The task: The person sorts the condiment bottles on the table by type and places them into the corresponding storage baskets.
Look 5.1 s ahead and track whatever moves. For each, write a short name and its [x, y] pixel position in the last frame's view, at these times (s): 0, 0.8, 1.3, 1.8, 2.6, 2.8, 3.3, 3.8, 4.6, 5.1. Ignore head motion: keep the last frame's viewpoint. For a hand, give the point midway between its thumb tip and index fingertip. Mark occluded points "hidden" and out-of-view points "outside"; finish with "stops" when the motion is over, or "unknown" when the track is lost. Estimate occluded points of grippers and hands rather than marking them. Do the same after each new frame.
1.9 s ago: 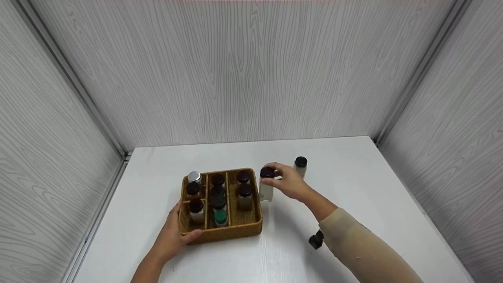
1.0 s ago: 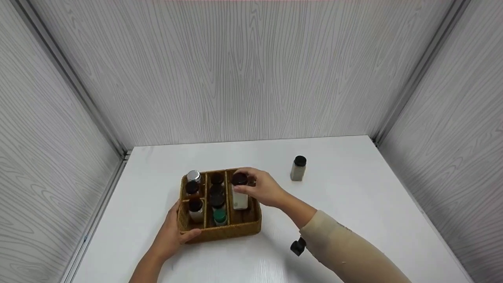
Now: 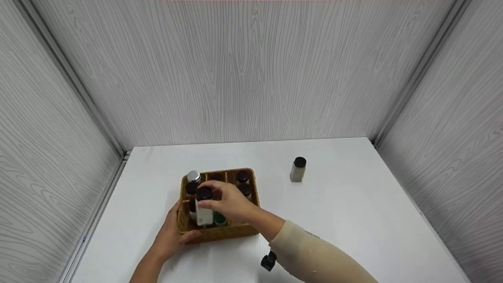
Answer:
black-capped bottle of white powder: [204, 207] [196, 212] [194, 216] stops
right hand: [195, 193] [185, 200] [185, 207] [185, 212] [188, 216] [189, 216] [190, 211] [203, 202] [258, 176] [281, 163]

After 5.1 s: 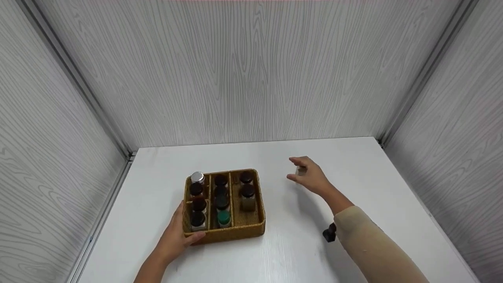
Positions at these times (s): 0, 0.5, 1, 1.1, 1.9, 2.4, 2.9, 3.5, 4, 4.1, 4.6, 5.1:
black-capped bottle of beige seasoning: [302, 171] [302, 171] [303, 171] [302, 171] [303, 174] [303, 180] [303, 180] [296, 182] [286, 188] [284, 189] [271, 197] [257, 204]
right hand: [285, 164] [296, 157] [297, 159] [298, 159] [297, 163] [298, 167] [298, 166] [289, 168] [278, 173] [276, 174] [262, 182] [246, 191]

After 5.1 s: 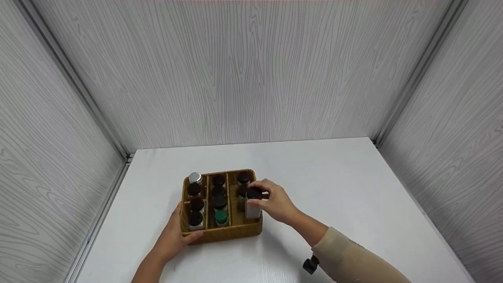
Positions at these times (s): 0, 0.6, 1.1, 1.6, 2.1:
right hand: [243, 191] [239, 198] stops

